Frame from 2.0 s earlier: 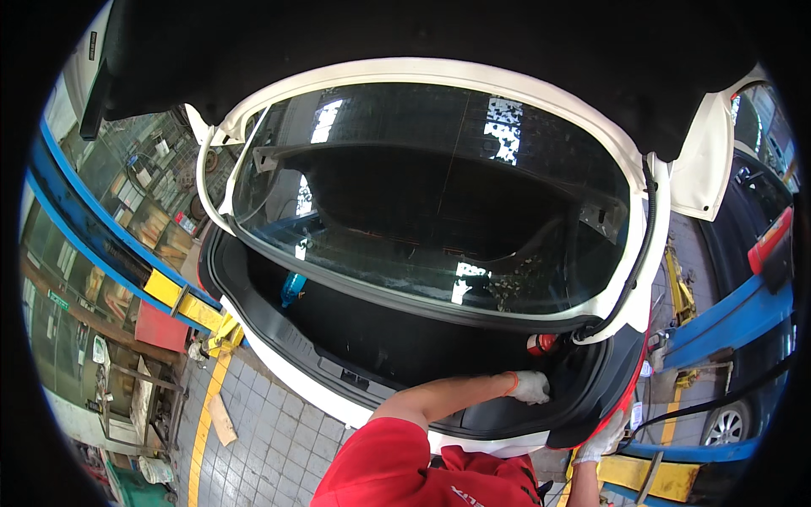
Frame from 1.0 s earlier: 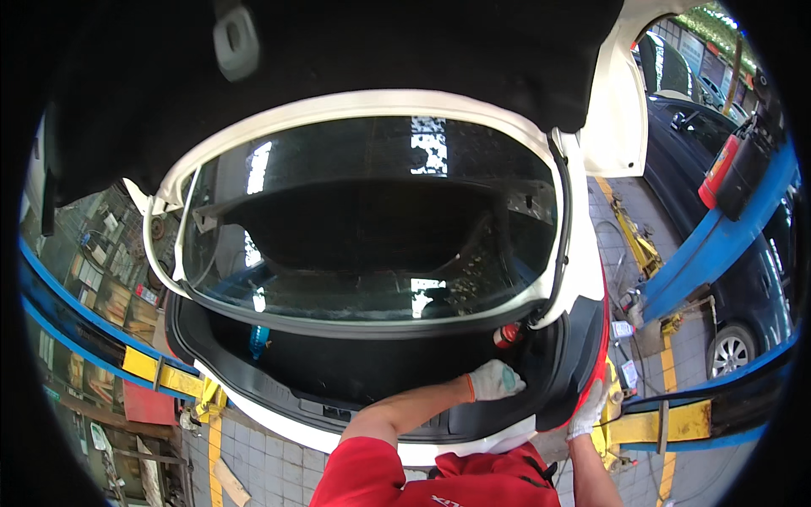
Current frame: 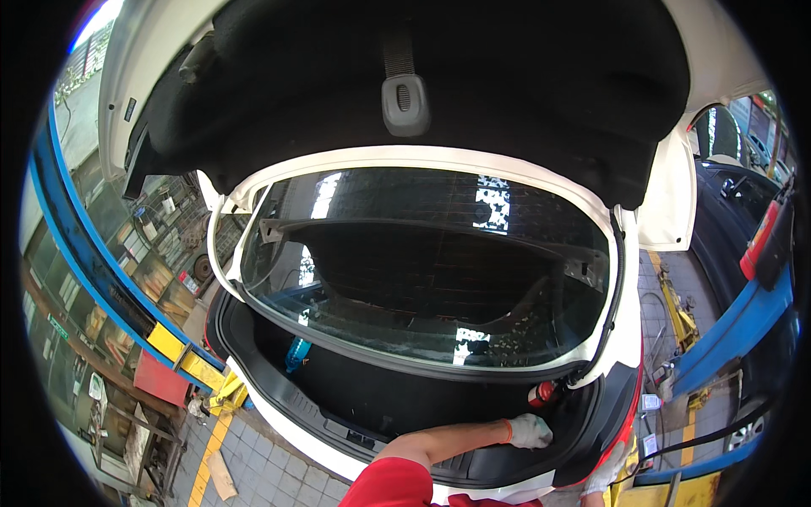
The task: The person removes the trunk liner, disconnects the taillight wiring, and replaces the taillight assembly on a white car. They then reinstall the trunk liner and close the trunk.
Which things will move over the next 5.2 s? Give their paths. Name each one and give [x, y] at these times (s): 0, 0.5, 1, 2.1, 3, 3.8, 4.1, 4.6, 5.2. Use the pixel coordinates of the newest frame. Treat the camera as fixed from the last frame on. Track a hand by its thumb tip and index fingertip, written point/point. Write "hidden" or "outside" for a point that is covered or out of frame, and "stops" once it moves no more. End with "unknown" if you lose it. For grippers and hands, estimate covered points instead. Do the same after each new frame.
red taillight assembly: [615, 428] [618, 425] [617, 431] [603, 436] [621, 439] [615, 436] [616, 434] [616, 441] [638, 445]
left hand: [546, 447]/[537, 444] [549, 445]/[539, 452] [549, 445]/[537, 452] [535, 453]/[529, 448] [543, 455]/[538, 450] [522, 443]/[525, 442] [473, 403]/[476, 394] [463, 396]/[462, 392] [527, 429]/[528, 419]
right hand: [621, 444]/[630, 432] [625, 442]/[635, 430] [623, 445]/[632, 433] [615, 454]/[627, 442] [626, 456]/[637, 449] [622, 451]/[632, 438] [623, 446]/[633, 436] [617, 451]/[635, 442] [654, 410]/[641, 408]

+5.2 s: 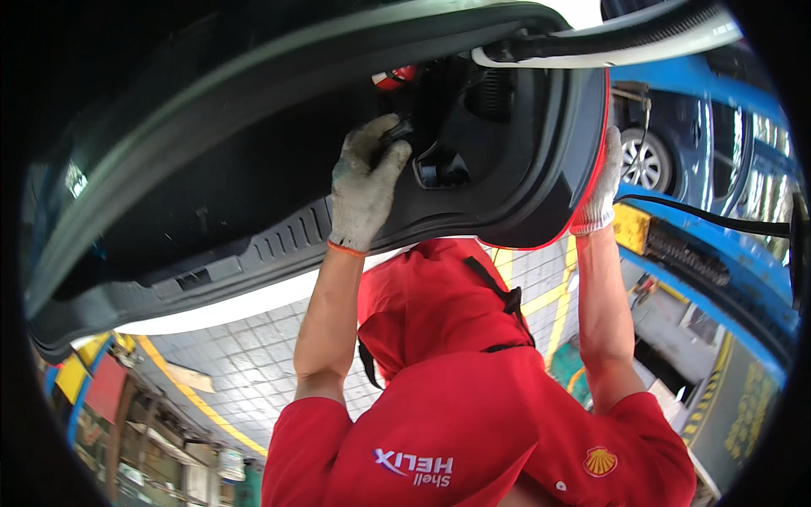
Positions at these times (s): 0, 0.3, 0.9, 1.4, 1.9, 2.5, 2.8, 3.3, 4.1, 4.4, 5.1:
red taillight assembly: [587, 171] [604, 166] [613, 172] [594, 167] [567, 163] [517, 122] [522, 113] [512, 112] [521, 105] [514, 106] [505, 104]
black plastic fastener knob: [398, 133] [441, 130] hidden hidden hidden hidden hidden hidden hidden hidden hidden
left hand: [400, 144]/[393, 123] [441, 149]/[433, 116] [518, 111]/[517, 89] [505, 116]/[505, 97] [489, 110]/[487, 94] [458, 98]/[446, 90] [447, 96]/[445, 93] [433, 82]/[426, 89] [418, 102]/[413, 98] [430, 95]/[424, 103] [428, 108]/[419, 101]
right hand: [613, 129]/[581, 110] [619, 113]/[594, 92] [621, 115]/[590, 96] [612, 120]/[575, 101] [600, 122]/[563, 102] [566, 116]/[541, 107] [568, 112]/[544, 107] [557, 105]/[536, 98] [577, 43]/[565, 26] [561, 4]/outside [545, 6]/outside

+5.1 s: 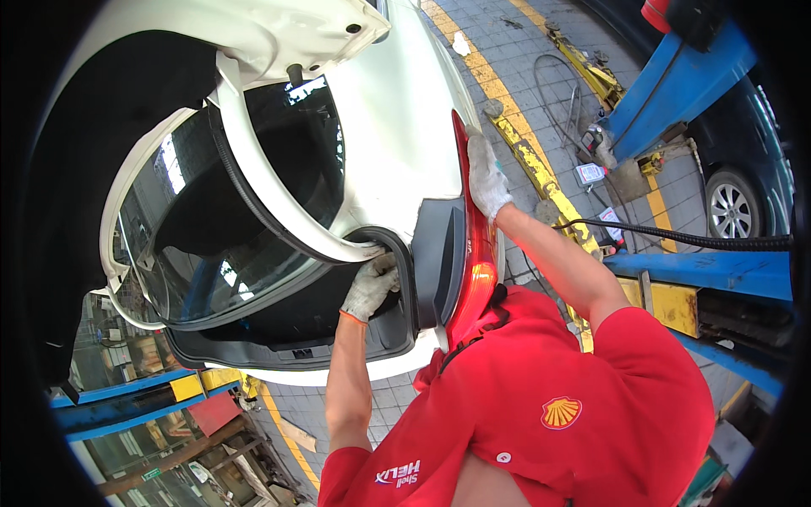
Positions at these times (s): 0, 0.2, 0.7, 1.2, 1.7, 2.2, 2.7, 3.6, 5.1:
right hand: [470, 149]/[471, 128] [481, 135]/[482, 112] [471, 126]/[474, 110] [468, 121]/[469, 108] [463, 125]/[468, 114] [461, 126]/[464, 115] [460, 127]/[463, 118] [456, 125]/[458, 118] [456, 125]/[456, 120]

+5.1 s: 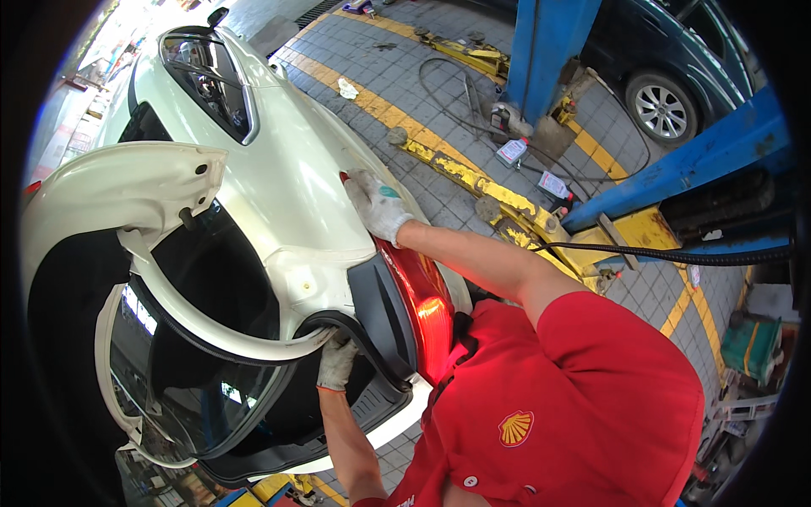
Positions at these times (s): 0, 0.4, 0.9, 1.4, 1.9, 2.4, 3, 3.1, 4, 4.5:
red taillight assembly: [408, 292] [410, 293] [411, 291] [414, 288] [406, 290] [407, 290] [406, 291] [406, 291] [421, 283] [427, 291]
left hand: [359, 335]/[356, 328] [358, 336]/[357, 324] [363, 335]/[361, 323] [366, 331]/[364, 319] [367, 328]/[369, 320] [358, 324]/[364, 320] [368, 327]/[367, 319] [369, 328]/[367, 318] [377, 323]/[373, 308] [375, 319]/[370, 305]
right hand: [350, 184]/[351, 177] [351, 184]/[352, 176] [351, 184]/[353, 174] [358, 184]/[361, 175] [415, 292]/[410, 250] [416, 289]/[412, 248] [417, 288]/[412, 247] [418, 288]/[413, 247] [443, 278]/[438, 253] [449, 281]/[456, 253]

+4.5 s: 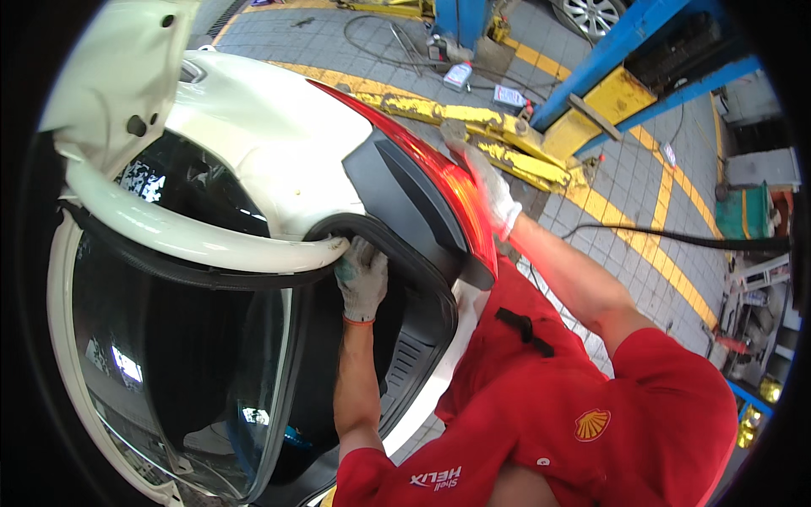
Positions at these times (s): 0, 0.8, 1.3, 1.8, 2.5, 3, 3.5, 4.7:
right hand: [455, 166]/[451, 138] [467, 187]/[461, 169] [472, 201]/[465, 169] [485, 185]/[471, 167] [465, 204]/[470, 169] [476, 188]/[467, 164] [486, 196]/[472, 170] [458, 203]/[456, 173]

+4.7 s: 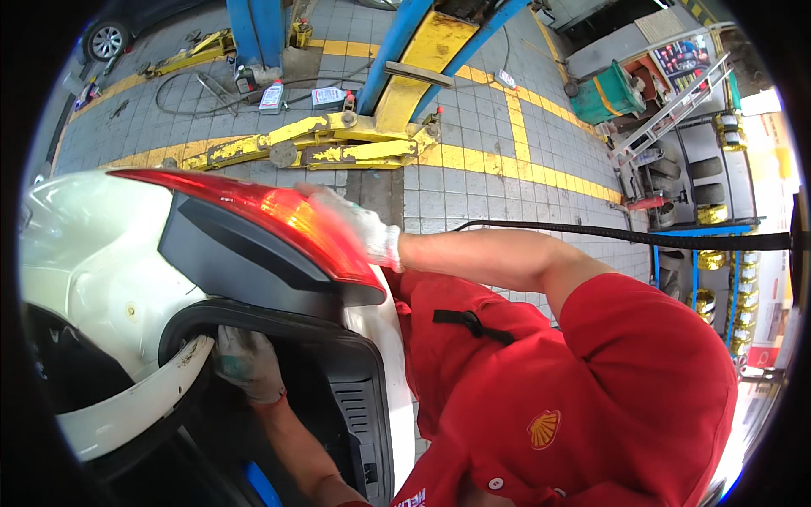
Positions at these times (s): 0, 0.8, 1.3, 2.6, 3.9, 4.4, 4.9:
red taillight assembly: [272, 228] [259, 235] [256, 225] [306, 157] [307, 196] [303, 206] [315, 250]
left hand: [244, 316]/[231, 313] [297, 323]/[304, 327] [290, 311]/[286, 304] [311, 295]/[302, 298] [304, 374]/[293, 369] [312, 395]/[312, 395] [316, 388]/[310, 385]
right hand: [306, 228]/[290, 196] [308, 219]/[302, 201] [309, 208]/[300, 202] [312, 142]/[290, 154] [327, 173]/[308, 161] [314, 205]/[306, 158] [307, 232]/[293, 169]

